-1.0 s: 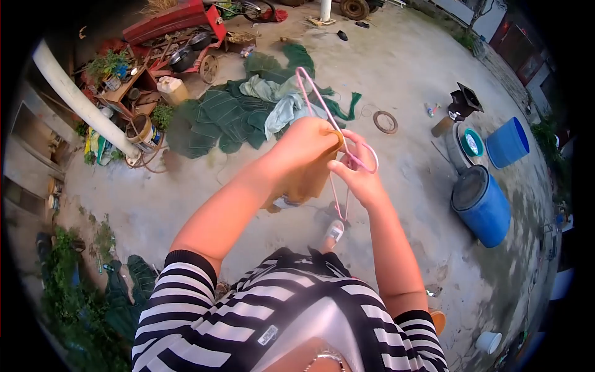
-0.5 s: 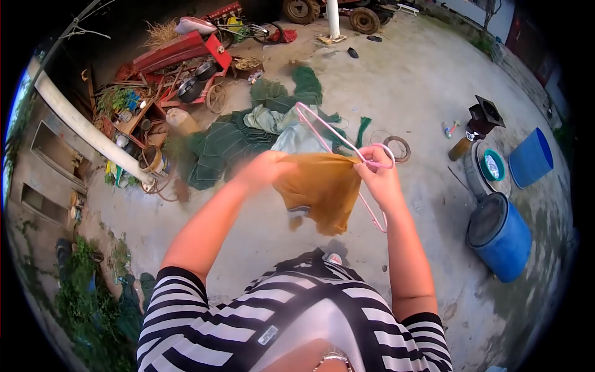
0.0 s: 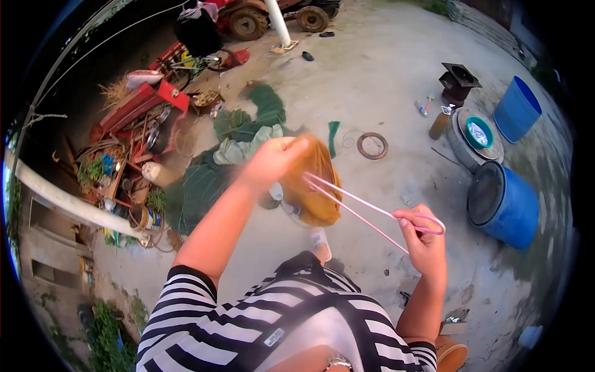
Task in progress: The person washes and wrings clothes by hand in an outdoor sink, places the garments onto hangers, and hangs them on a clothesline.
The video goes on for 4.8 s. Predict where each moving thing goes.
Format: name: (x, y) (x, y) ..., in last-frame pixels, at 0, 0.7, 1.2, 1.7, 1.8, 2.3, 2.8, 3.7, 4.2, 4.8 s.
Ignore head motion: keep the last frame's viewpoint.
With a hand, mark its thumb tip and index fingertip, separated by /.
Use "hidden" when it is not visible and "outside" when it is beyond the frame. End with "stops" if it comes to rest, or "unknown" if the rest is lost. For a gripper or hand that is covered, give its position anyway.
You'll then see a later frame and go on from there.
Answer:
mustard yellow printed shirt: (311, 183) (336, 124) (333, 94) (322, 79) (325, 77) (329, 60) (304, 44) (283, 35) (269, 31) (239, 10)
pink clothes hanger: (377, 216) (357, 35) (344, 17) (332, 10) (333, 15) (315, 7) (286, 1) outside outside outside
left hand: (305, 145)/(312, 152) (324, 42)/(324, 42) (322, 20)/(319, 22) (318, 8)/(318, 12) (317, 10)/(317, 14) (300, 8)/(298, 9) (275, 6)/(274, 8) (259, 0)/outside outside (234, 29)/(234, 29)
right hand: (401, 218)/(396, 213) (359, 70)/(363, 66) (367, 43)/(363, 43) (361, 28)/(359, 27) (362, 23)/(361, 24) (344, 6)/(343, 7) outside outside outside outside

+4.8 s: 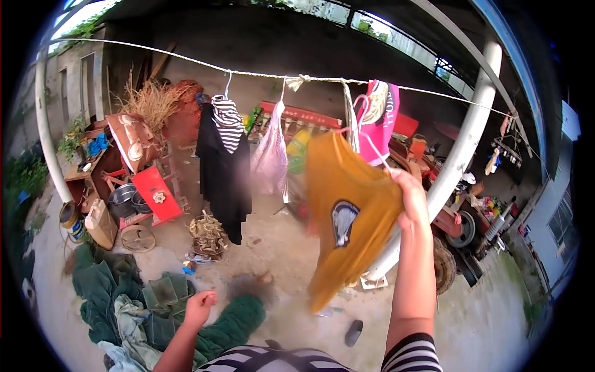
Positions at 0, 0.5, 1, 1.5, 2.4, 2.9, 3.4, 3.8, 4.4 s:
mustard yellow printed shirt: (349, 212) (310, 161) (311, 186) (311, 186) hidden hidden hidden hidden hidden
pink clothes hanger: (361, 145) (344, 108) (343, 116) hidden hidden hidden hidden hidden hidden
left hand: (212, 297)/(216, 294) (191, 347)/(193, 344) outside unknown
right hand: (395, 173)/(387, 172) (358, 126)/(352, 125) (306, 264)/(304, 264) outside unknown

